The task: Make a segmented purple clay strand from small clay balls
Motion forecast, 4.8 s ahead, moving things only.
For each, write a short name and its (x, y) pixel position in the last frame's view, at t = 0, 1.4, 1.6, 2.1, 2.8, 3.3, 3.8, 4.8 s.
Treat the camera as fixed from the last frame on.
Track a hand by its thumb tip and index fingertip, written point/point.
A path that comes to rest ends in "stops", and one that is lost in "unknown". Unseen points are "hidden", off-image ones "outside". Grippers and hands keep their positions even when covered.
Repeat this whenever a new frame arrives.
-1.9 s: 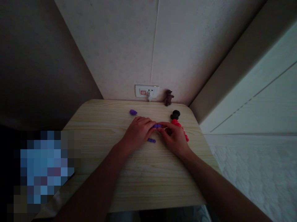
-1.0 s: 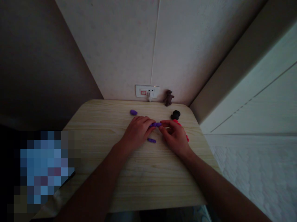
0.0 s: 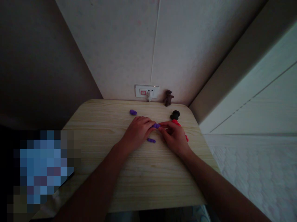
long segmented purple clay strand: (155, 126) (151, 128) (151, 128) (151, 128) (146, 131) stops
purple clay lump: (133, 112) (133, 112) (133, 112) (133, 112) (133, 112) (132, 113) (148, 115) (157, 123)
left hand: (155, 128)/(155, 126) (155, 129)/(157, 127) (155, 129)/(157, 127) (155, 130)/(157, 127) (123, 108)/(129, 106) (117, 111)/(118, 108) (150, 120)/(151, 110) (154, 122)/(154, 125)
right hand: (158, 128)/(157, 126) (157, 129)/(157, 127) (157, 129)/(156, 128) (158, 129)/(158, 127) (164, 126)/(162, 124) (130, 114)/(133, 111) (151, 112)/(149, 115) (152, 125)/(152, 123)

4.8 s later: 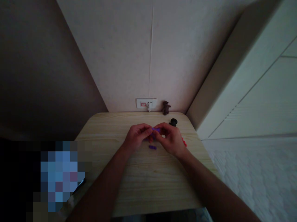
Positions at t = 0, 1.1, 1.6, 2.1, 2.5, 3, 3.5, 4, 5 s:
purple clay lump: (156, 131) (159, 131) (162, 122) (160, 124) (163, 123) (168, 125) (164, 123) (166, 123) (163, 124)
small purple clay piece: hidden hidden (135, 119) (141, 120) (142, 119) (138, 123) (141, 122) (132, 120) (138, 124)
left hand: (154, 130)/(154, 132) (157, 131)/(154, 131) (137, 117)/(137, 115) (144, 122)/(143, 116) (143, 121)/(143, 119) (140, 119)/(139, 122) (142, 120)/(142, 118) (132, 115)/(135, 118) (140, 126)/(141, 123)
right hand: (152, 133)/(152, 131) (152, 133)/(154, 131) (161, 123)/(159, 120) (162, 125)/(159, 119) (164, 123)/(162, 121) (167, 121)/(167, 124) (166, 121)/(163, 120) (167, 118)/(165, 124) (161, 123)/(160, 123)

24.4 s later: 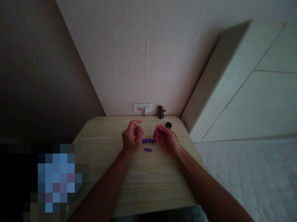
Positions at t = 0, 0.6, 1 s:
right hand: (159, 129)/(158, 130) (157, 131)/(156, 128) (161, 125)/(163, 134)

